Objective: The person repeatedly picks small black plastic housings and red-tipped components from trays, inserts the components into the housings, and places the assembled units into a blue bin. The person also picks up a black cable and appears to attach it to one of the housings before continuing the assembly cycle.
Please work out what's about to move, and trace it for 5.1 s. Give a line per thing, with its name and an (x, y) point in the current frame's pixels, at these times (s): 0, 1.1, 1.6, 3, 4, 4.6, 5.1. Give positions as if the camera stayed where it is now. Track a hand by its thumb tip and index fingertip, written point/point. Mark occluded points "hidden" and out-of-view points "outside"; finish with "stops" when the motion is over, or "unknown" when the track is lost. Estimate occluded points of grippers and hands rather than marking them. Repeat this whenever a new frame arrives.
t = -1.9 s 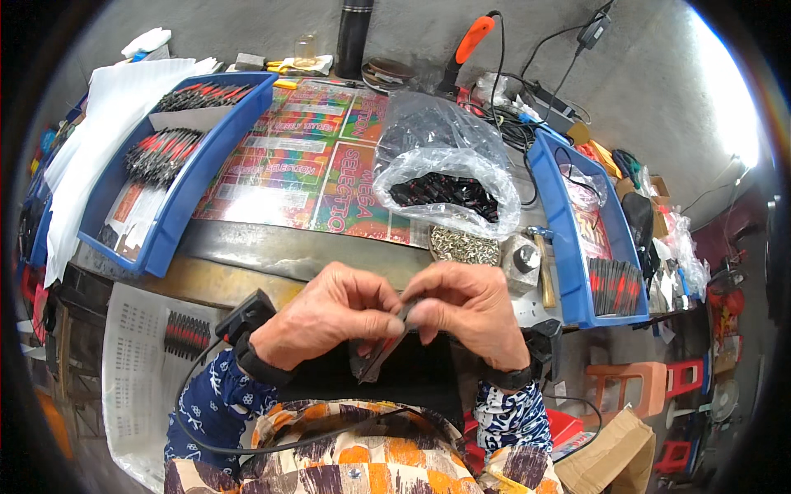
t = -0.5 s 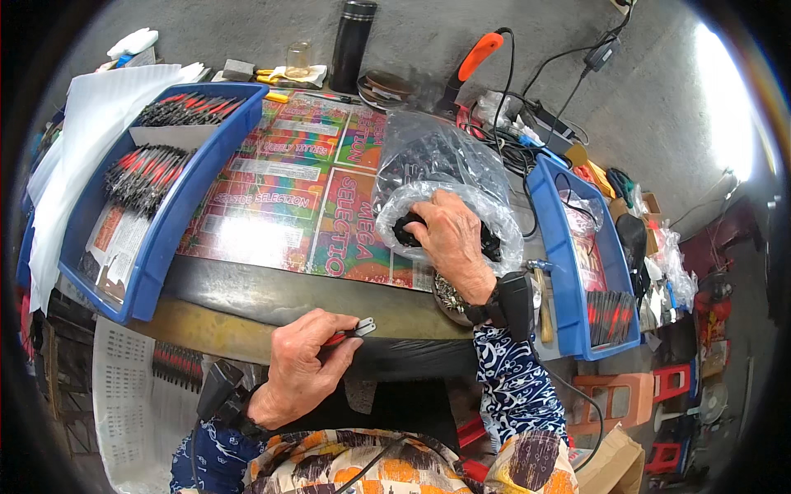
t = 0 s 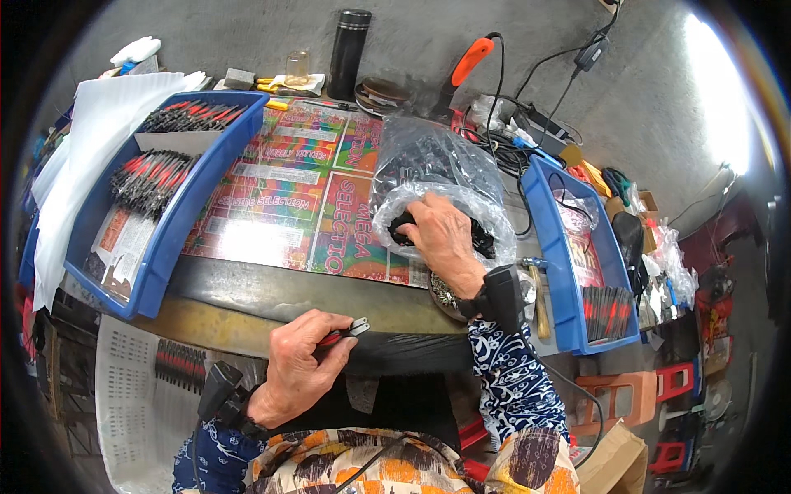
black and red tweezer blade pair: (339, 335) (344, 375) (353, 386) (346, 420) (349, 421) (347, 420) (352, 410)
black plastic housing with red ring: hidden (391, 360) (389, 372) (366, 414) (363, 418) (362, 417) (367, 407)
left hand: (351, 340)/(348, 323) (353, 380)/(353, 361) (359, 392)/(360, 374) (356, 422)/(350, 410) (351, 427)/(352, 414) (349, 425)/(348, 413) (355, 415)/(352, 403)
right hand: (405, 229)/(413, 216) (399, 368)/(394, 346) (396, 379)/(387, 361) (372, 422)/(367, 404) (366, 423)/(364, 408) (365, 423)/(363, 406) (370, 413)/(367, 395)

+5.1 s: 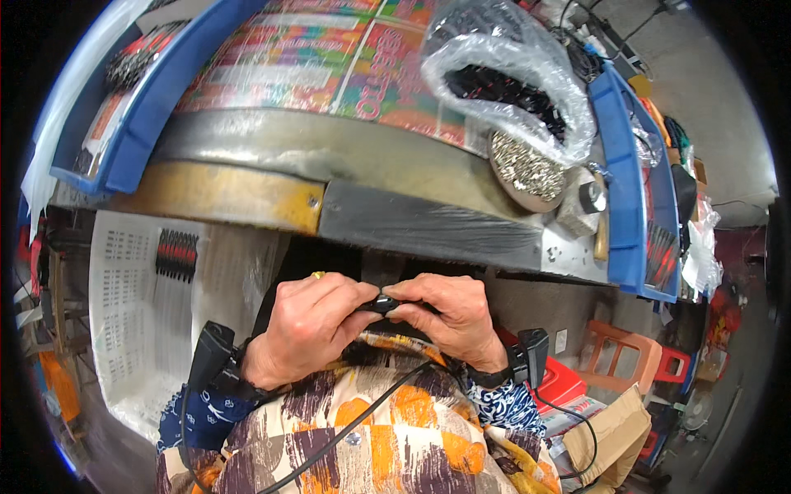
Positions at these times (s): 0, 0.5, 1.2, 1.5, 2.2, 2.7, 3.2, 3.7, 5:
black and red tweezer blade pair: (366, 306) (384, 286) (378, 260) (375, 263) (374, 285) (388, 288) hidden hidden (408, 263)
black plastic housing with red ring: (386, 304) (406, 283) (406, 252) (406, 255) (405, 275) (405, 283) (402, 281) (406, 273) (426, 258)
small silver rivet: hidden hidden hidden hidden (440, 265) (412, 273) (407, 274) (409, 266) hidden
left hand: (369, 314)/(368, 297) (386, 291)/(392, 272) (380, 266)/(387, 241) (381, 270)/(387, 245) (380, 290)/(385, 266) (388, 299)/(393, 272) (385, 297)/(392, 270) (378, 290)/(392, 262) (394, 270)/(407, 247)
right hand: (388, 313)/(388, 288) (407, 297)/(408, 263) (504, 208)/(517, 186) (505, 205)/(515, 190) (447, 262)/(457, 253) (417, 277)/(425, 264) (413, 276)/(424, 263) (414, 271)/(424, 253) (465, 240)/(469, 229)

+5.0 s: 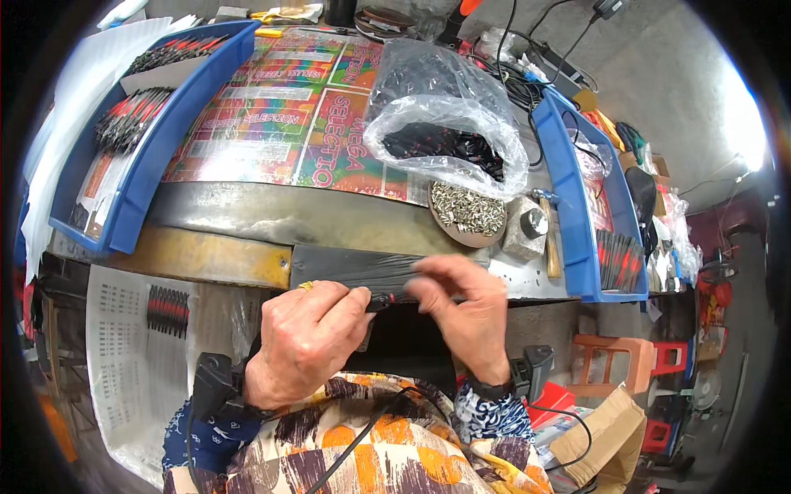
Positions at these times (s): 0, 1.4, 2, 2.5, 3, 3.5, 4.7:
black and red tweezer blade pair: (367, 306) (339, 314) (348, 317) hidden hidden hidden hidden
black plastic housing with red ring: (382, 300) (363, 304) (363, 310) (361, 309) (364, 308) (363, 314) (368, 299)
small silver rivet: hidden (416, 282) (370, 309) (365, 308) hidden hidden hidden
left hand: (357, 313)/(364, 293) (344, 319)/(343, 300) (349, 328)/(346, 308) (346, 325)/(346, 308) (346, 324)/(347, 302) (351, 324)/(350, 306) (351, 312)/(355, 295)
right hand: (415, 282)/(418, 272) (422, 280)/(429, 270) (374, 316)/(383, 306) (373, 316)/(376, 308) (378, 304)/(378, 282) (364, 303)/(363, 302) (379, 282)/(367, 288)

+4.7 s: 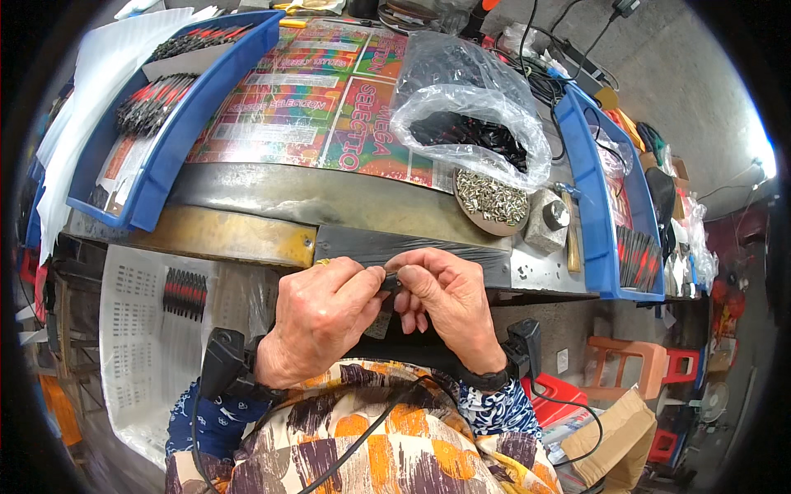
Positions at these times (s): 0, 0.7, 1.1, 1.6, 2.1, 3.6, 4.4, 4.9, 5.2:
black plastic housing with red ring: (391, 282) (353, 175) (327, 66) (348, 34) (357, 30) hidden hidden hidden hidden
left hand: (372, 295)/(378, 277) (340, 187)/(340, 165) (311, 69)/(316, 61) (331, 37)/(339, 31) (340, 31)/(350, 24) (180, 83)/(178, 87) (188, 88)/(178, 88) (158, 65)/(159, 58) (178, 93)/(179, 88)
right hand: (403, 265)/(390, 271) (437, 236)/(448, 214) (427, 238)/(435, 228) (416, 257)/(425, 241) (411, 277)/(422, 251) (437, 225)/(442, 220) (504, 205)/(511, 200) (632, 209)/(629, 208) (617, 232)/(618, 221)

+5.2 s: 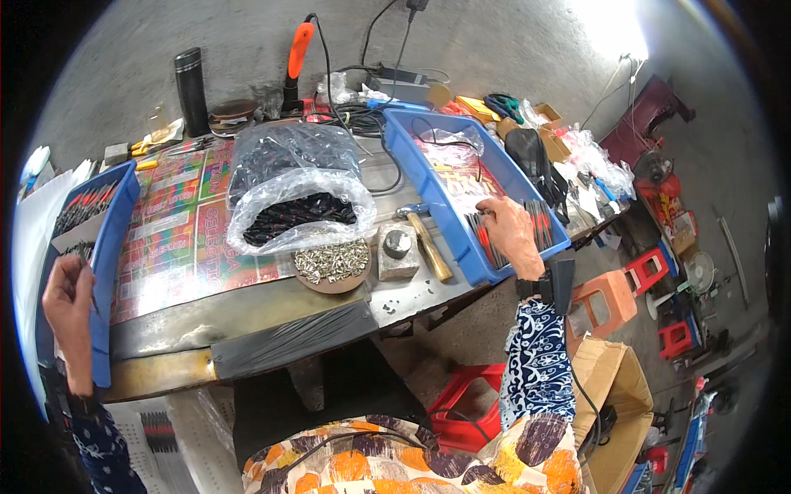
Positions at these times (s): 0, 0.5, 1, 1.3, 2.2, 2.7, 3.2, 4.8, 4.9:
black and red tweezer blade: (91, 294) (149, 326) (212, 364) (239, 384) (262, 387) (268, 386) (258, 362) (248, 360) (249, 365)
black and red tweezer blade: hidden hidden (453, 214) (314, 342) (265, 386) (271, 386) (261, 363) (250, 362) (252, 367)
left hand: (84, 270)/(83, 265) (146, 319)/(143, 307) (209, 354)/(208, 343) (236, 373)/(238, 363) (251, 381)/(257, 372) (258, 380)/(265, 371) (247, 351)/(253, 345) (247, 338)/(249, 331) (249, 345)/(252, 339)
right hand: (485, 216)/(481, 205) (479, 228)/(489, 220) (437, 220)/(444, 220) (302, 345)/(297, 333) (264, 397)/(237, 353) (270, 396)/(245, 351) (257, 369)/(236, 324) (244, 326)/(228, 292) (248, 334)/(233, 307)

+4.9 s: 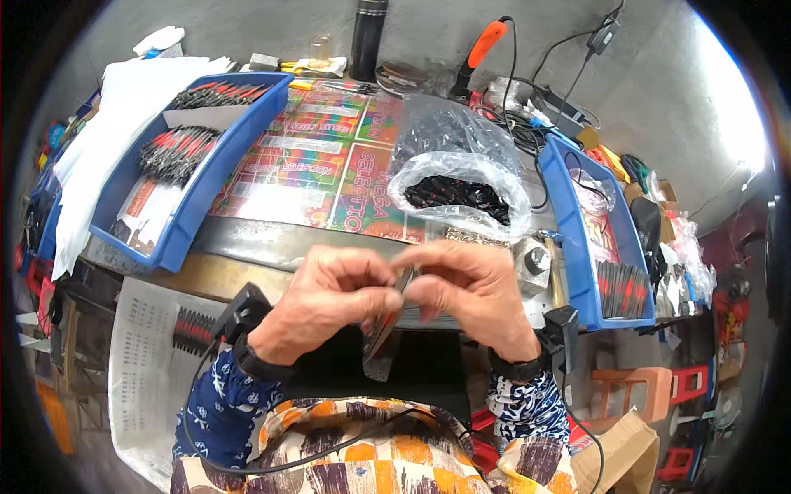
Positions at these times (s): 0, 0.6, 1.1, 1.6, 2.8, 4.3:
black and red tweezer blade: (387, 316) (378, 300) (368, 295) (354, 285) (364, 335) (369, 366)
black and red tweezer blade: (389, 319) (378, 302) (367, 298) (354, 287) (365, 338) (369, 368)
black plastic housing with red ring: hidden hidden hidden hidden (409, 321) (389, 360)
left hand: (397, 297)/(398, 291) (393, 305)/(391, 289) (374, 303)/(373, 283) (360, 293)/(359, 273) (367, 344)/(369, 323) (368, 370)/(374, 356)
right hand: (407, 286)/(397, 253) (398, 294)/(397, 280) (453, 193)/(455, 188) (440, 195)/(447, 187) (420, 323)/(415, 308) (386, 372)/(385, 349)

